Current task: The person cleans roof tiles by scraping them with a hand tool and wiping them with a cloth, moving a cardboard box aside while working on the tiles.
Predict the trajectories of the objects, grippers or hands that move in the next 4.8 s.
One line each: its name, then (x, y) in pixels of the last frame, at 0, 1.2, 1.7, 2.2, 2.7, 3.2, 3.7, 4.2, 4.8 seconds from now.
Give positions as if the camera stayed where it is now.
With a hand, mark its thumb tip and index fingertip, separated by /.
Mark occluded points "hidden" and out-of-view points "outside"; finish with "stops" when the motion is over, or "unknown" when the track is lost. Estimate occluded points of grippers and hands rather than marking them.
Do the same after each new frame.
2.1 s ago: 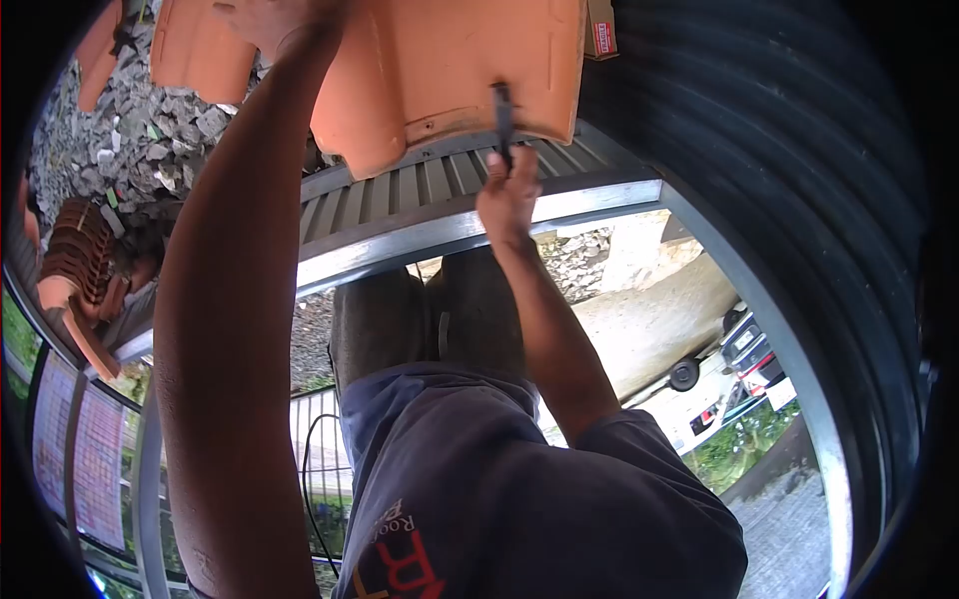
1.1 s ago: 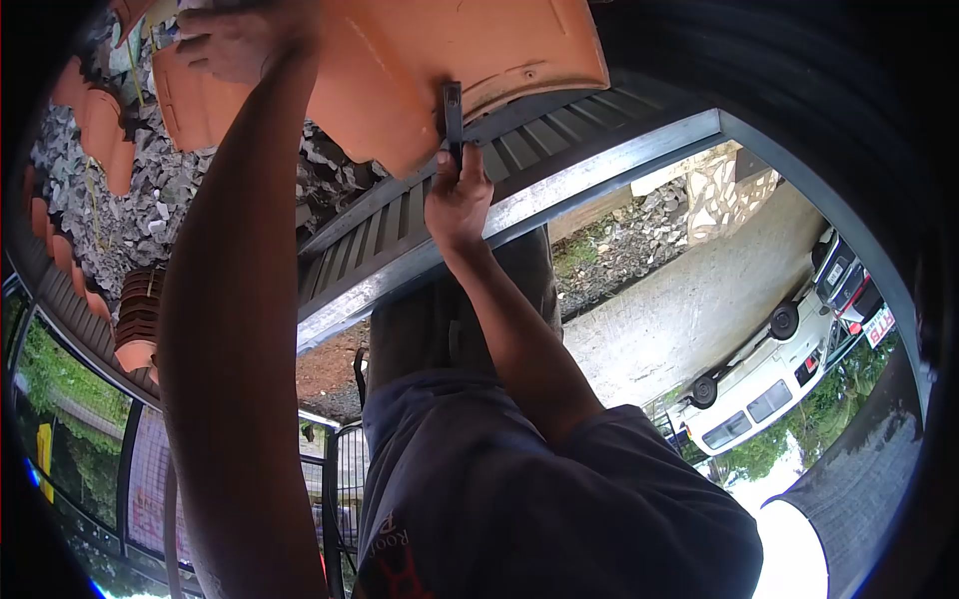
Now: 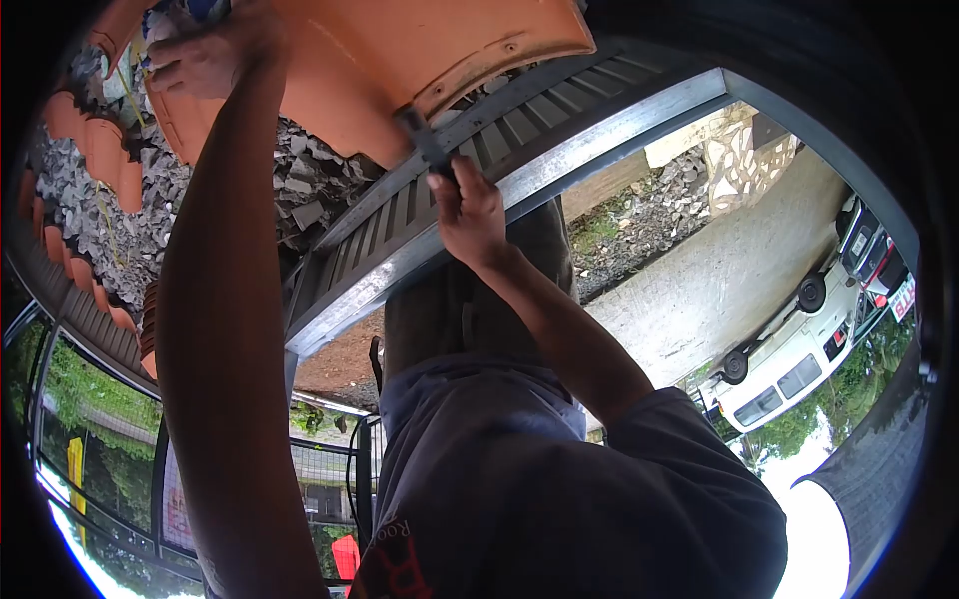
dark metal scraper: (426, 142) (434, 123) (483, 66) (437, 114) (469, 85) (490, 67) (460, 98) (482, 77) (449, 99)
right hand: (425, 185)/(437, 179) (439, 143)/(449, 154) (458, 102)/(472, 108) (436, 135)/(446, 140) (450, 115)/(458, 125) (483, 95)/(463, 109) (462, 117)/(457, 133) (469, 110)/(460, 132) (446, 127)/(442, 140)

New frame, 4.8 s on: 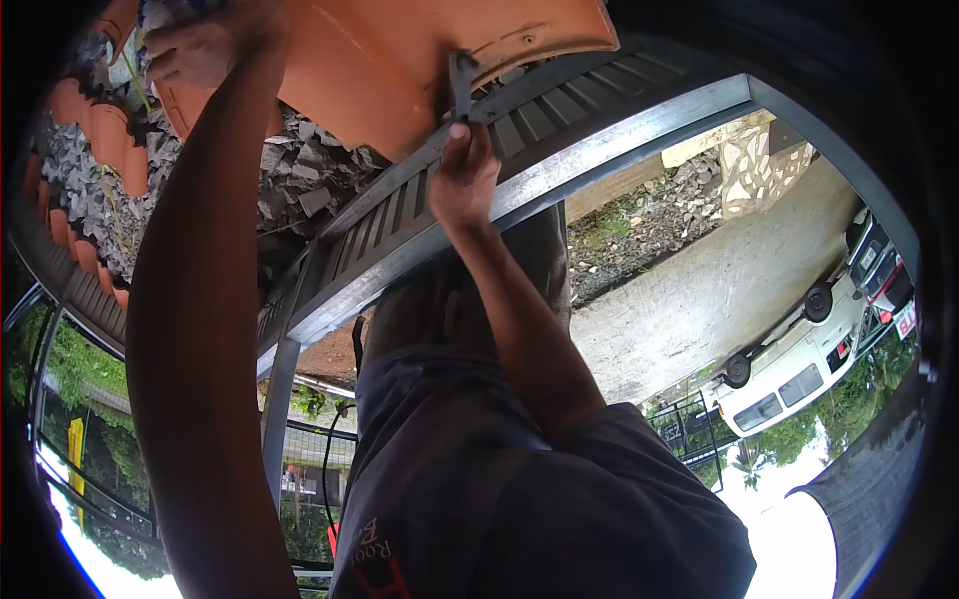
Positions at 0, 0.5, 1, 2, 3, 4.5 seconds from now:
dark metal scraper: (462, 91) (453, 95) (529, 59) (535, 48) (491, 58) outside
blue and white cloth: (180, 9) (187, 3) outside outside (172, 19) (179, 4)
terracotta roof tile: (414, 45) (414, 45) (414, 45) (414, 45) (414, 45) outside
left hand: outside/(144, 52) outside/(162, 40) outside/(166, 43) outside/(162, 36) outside/(148, 49) outside/(140, 44)
right hand: (457, 120)/(453, 133) (462, 117)/(468, 125) (505, 76)/(502, 92) (514, 67)/(510, 86) (494, 75)/(496, 92) outside

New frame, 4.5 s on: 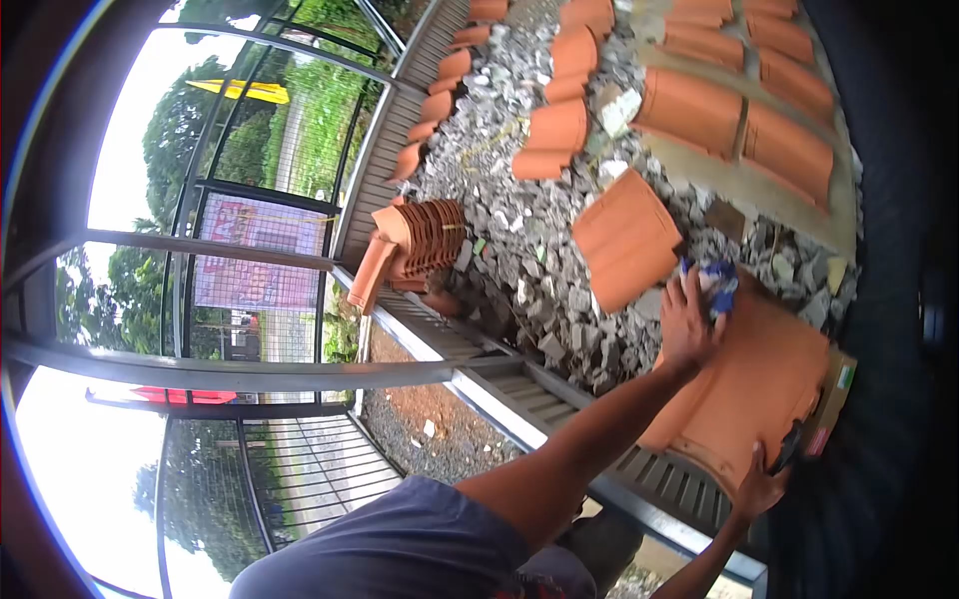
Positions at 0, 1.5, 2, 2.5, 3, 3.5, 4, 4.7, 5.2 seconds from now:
dark metal scraper: (787, 448) (691, 471) (681, 493) (660, 530) (618, 316) (640, 177) (656, 208) (736, 435) (734, 524)
blue and white cloth: (713, 283) (706, 300) outside (373, 395) (432, 335) (542, 288) (595, 295) (585, 314) (764, 351)
terracotta roof tile: (742, 386) (720, 398) (725, 552) (544, 451) (510, 345) (586, 228) (620, 232) (628, 242) (628, 242)
left hand: (719, 313)/(691, 263) (713, 331)/(706, 298) outside (401, 429)/(401, 409) (444, 338)/(450, 338) (548, 297)/(549, 294) (598, 301)/(596, 294) (599, 321)/(580, 292) (754, 371)/(780, 341)
right hand: (762, 444)/(788, 445) (673, 455)/(665, 452) (642, 490)/(644, 475) (611, 529)/(621, 517) (586, 341)/(585, 346) (630, 205)/(628, 206) (659, 219)/(664, 218) (727, 425)/(730, 432) (729, 536)/(739, 532)

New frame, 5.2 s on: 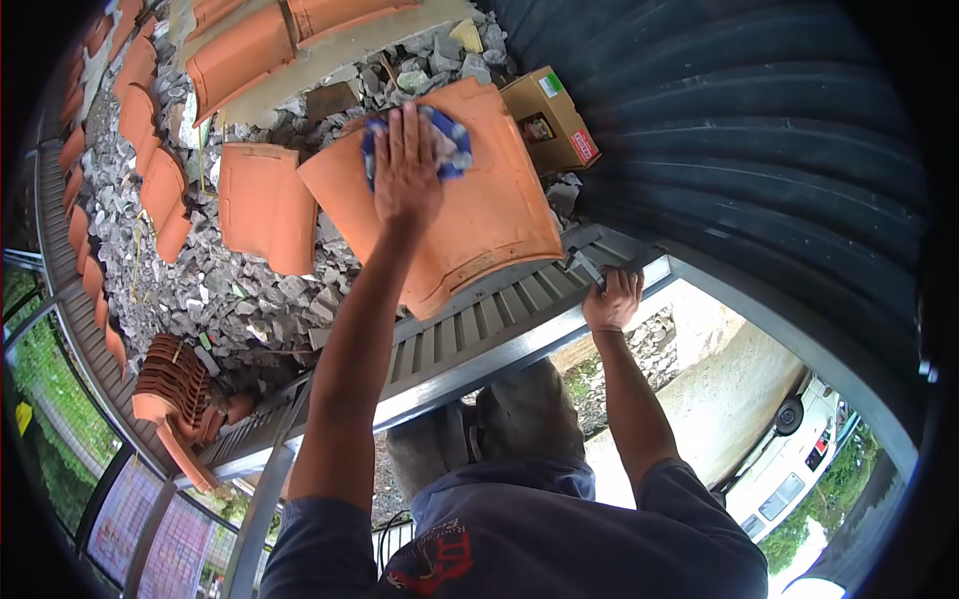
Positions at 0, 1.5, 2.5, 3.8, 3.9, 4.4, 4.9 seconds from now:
blue and white cloth: (424, 145) (547, 215) (458, 311) (471, 253) (422, 155) (485, 303) (430, 295)
left hand: (435, 168)/(428, 123) (542, 230)/(553, 204) (450, 315)/(459, 291) (450, 260)/(451, 242) (428, 183)/(431, 159) (464, 313)/(462, 297) (449, 324)/(457, 295)

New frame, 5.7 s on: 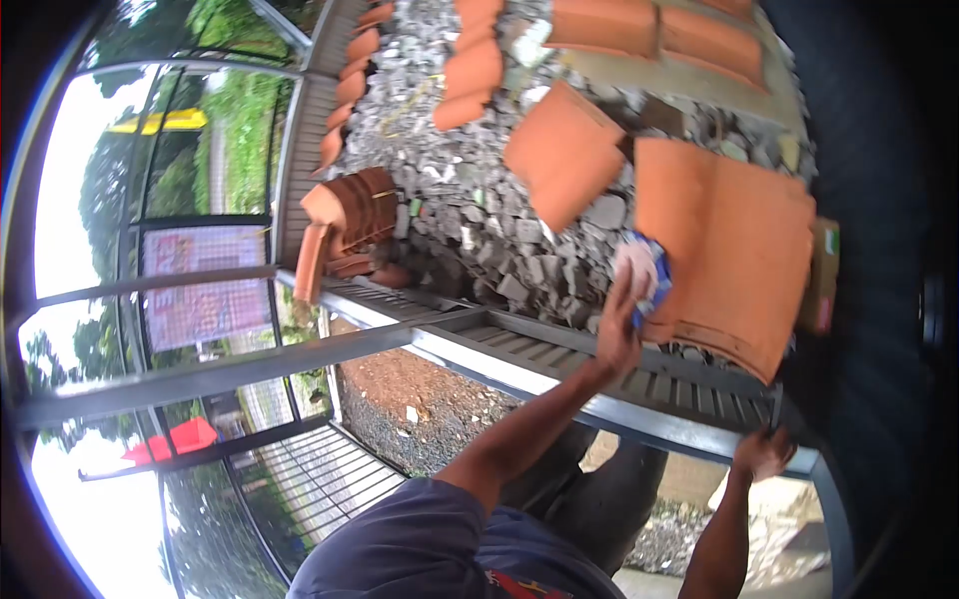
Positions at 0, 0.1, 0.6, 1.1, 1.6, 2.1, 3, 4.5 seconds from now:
dark metal scraper: (776, 410) (777, 408) (778, 407) (775, 407) (774, 403) (775, 405) (774, 405) (750, 390)
blue and white cloth: (643, 279) (647, 274) (657, 222) (738, 337) (705, 319) (731, 224) (698, 340) (714, 207)
left hand: (637, 298)/(645, 264) (644, 296)/(652, 262) (653, 244)/(655, 201) (720, 338)/(748, 330) (687, 336)/(704, 329) (711, 236)/(743, 242) (695, 339)/(700, 332) (713, 214)/(725, 206)
right hand: (770, 425)/(781, 423) (773, 422)/(784, 422) (771, 424)/(782, 425) (773, 425)/(781, 424) (772, 426)/(780, 425) (773, 428)/(782, 425) (776, 426)/(780, 425) (746, 405)/(752, 411)

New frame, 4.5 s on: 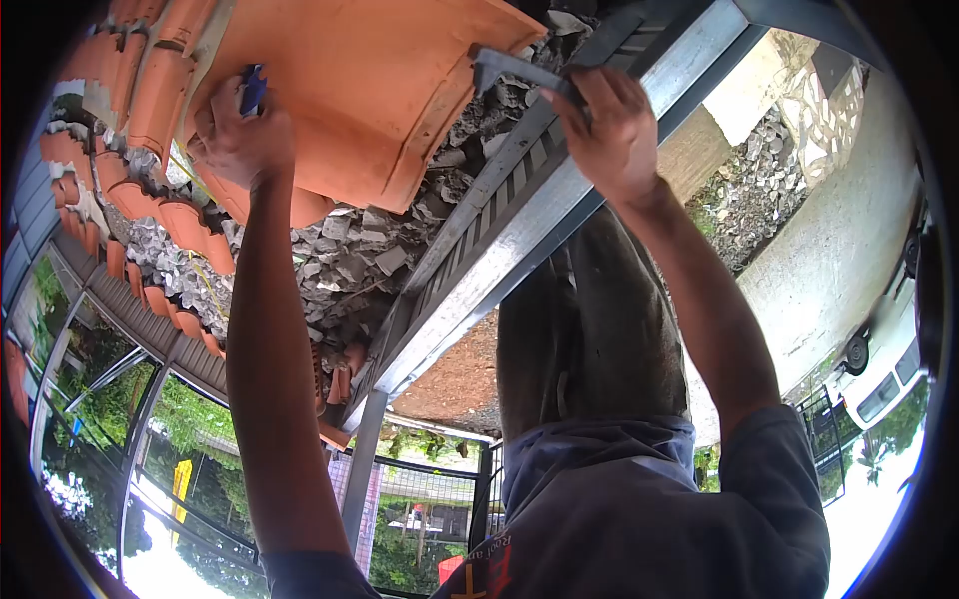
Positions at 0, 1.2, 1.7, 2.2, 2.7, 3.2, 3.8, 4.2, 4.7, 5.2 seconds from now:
dark metal scraper: (527, 73) (418, 154) (439, 152) (438, 138) (419, 160) (420, 91) (393, 147) (415, 111) (417, 159) (465, 51)
right hand: (554, 86)/(567, 80) (443, 172)/(453, 188) (460, 175)/(465, 191) (452, 161)/(449, 182) (445, 176)/(449, 195) (452, 116)/(465, 129) (421, 145)/(439, 168) (439, 132)/(445, 165) (454, 152)/(453, 191) (496, 88)/(508, 101)

